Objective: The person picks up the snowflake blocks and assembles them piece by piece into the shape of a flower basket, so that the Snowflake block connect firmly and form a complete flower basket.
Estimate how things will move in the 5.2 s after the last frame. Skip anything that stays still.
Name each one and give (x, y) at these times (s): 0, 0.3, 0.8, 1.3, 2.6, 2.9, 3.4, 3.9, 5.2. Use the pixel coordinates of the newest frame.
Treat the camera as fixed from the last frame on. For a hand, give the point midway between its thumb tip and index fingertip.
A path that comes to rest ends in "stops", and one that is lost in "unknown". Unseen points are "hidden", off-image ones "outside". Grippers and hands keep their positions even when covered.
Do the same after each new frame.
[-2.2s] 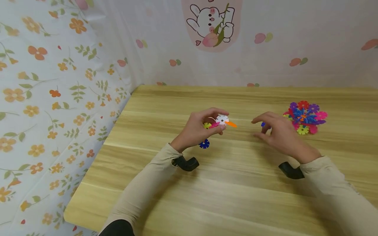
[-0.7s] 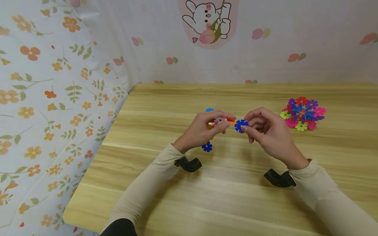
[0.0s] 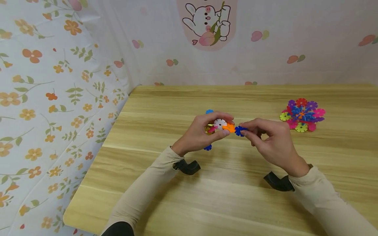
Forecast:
multicolored snowflake block chain (basket handle): (217, 125) (216, 128) (206, 120) (204, 112) (215, 124) (208, 125) (197, 118) (200, 120) (209, 126)
dark blue snowflake block: (240, 131) (238, 129) (225, 117) (222, 109) (228, 118) (220, 120) (208, 112) (210, 114) (219, 122)
yellow-green snowflake block: hidden hidden hidden hidden (233, 122) (226, 124) (217, 116) (219, 118) (227, 125)
light blue snowflake block: (210, 112) (210, 112) (210, 112) (210, 112) (210, 112) (210, 112) hidden hidden (237, 128)
left hand: (233, 126) (237, 127) (224, 118) (223, 106) (235, 122) (229, 122) (218, 114) (221, 119) (231, 126)
right hand: (244, 131) (242, 130) (233, 114) unknown

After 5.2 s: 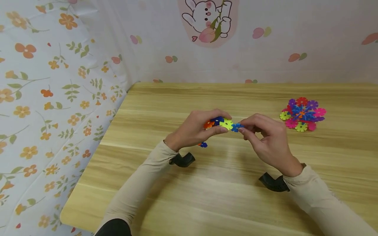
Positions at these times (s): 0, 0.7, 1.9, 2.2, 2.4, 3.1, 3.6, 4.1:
multicolored snowflake block chain (basket handle): (209, 125) (219, 108) (229, 102) stops
dark blue snowflake block: (219, 121) (235, 107) (241, 106) stops
yellow-green snowflake block: (227, 124) (240, 114) (243, 112) stops
light blue snowflake block: (237, 127) (244, 120) (244, 118) stops
multicolored snowflake block basket body: (302, 114) (302, 114) (302, 114) (302, 114) (302, 114) (302, 114) (302, 113) (269, 121)
left hand: (231, 126) (213, 106) (217, 115) (220, 111) (218, 100) (298, 109) (298, 112) (263, 120)
right hand: (242, 129) (250, 120) (246, 114) (248, 113) (256, 105) (320, 107) (311, 108) (275, 118)

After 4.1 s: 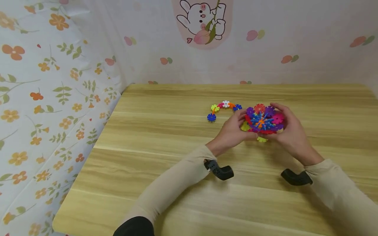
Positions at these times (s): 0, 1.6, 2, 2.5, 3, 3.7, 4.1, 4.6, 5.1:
multicolored snowflake block chain (basket handle): (226, 104) (226, 104) (227, 103) (231, 90) (233, 99) (237, 101) (235, 101) (236, 101) (234, 104)
dark blue snowflake block: (237, 108) (237, 108) (238, 108) (244, 97) (246, 107) (248, 110) (247, 109) (248, 111) (246, 115)
yellow-green snowflake block: (239, 113) (239, 113) (240, 113) (245, 104) (246, 114) (248, 117) (247, 117) (247, 119) (244, 122)
light blue snowflake block: (241, 118) (241, 118) (241, 118) (244, 111) (244, 121) (245, 122) (244, 122) (244, 124) (242, 126)
multicolored snowflake block basket body: (263, 122) (225, 133) (225, 133) (225, 133) (225, 133) (225, 133) (225, 133) (222, 131) (220, 132)
left hand: (258, 121) (204, 113) (215, 115) (217, 106) (216, 120) (232, 109) unknown
right hand: (270, 118) (250, 112) (244, 115) (249, 110) (250, 122) (257, 124) (255, 124) (254, 125) (250, 129)

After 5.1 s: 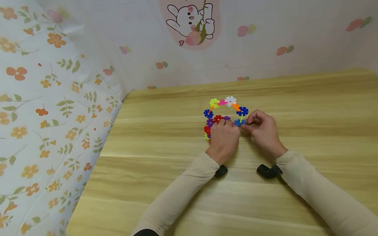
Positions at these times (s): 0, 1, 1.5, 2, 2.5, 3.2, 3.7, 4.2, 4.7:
multicolored snowflake block chain (basket handle): (230, 102) (223, 103) (223, 104) (218, 101) (218, 101) (217, 99) (219, 101) (218, 100) (216, 98)
dark blue snowflake block: (242, 111) (238, 110) (237, 110) (233, 104) stops
yellow-green snowflake block: (242, 119) (238, 117) (237, 114) (235, 110) (234, 109) (233, 107) (235, 110) (235, 109) (232, 109)
light blue snowflake block: (239, 123) (237, 121) (236, 118) (235, 114) (235, 112) (233, 111) (236, 114) (235, 112) (232, 113)
multicolored snowflake block basket body: (219, 130) (222, 128) (216, 127) (217, 122) (218, 121) (217, 119) (220, 120) (220, 119) (216, 120)
left hand: (237, 128) (222, 124) (202, 119) (201, 122) (206, 125) (206, 124) (207, 124) (209, 125) (203, 116)
right hand: (248, 125) (245, 121) (218, 131) (209, 126) (210, 125) (209, 126) (213, 125) (213, 125) (238, 112)

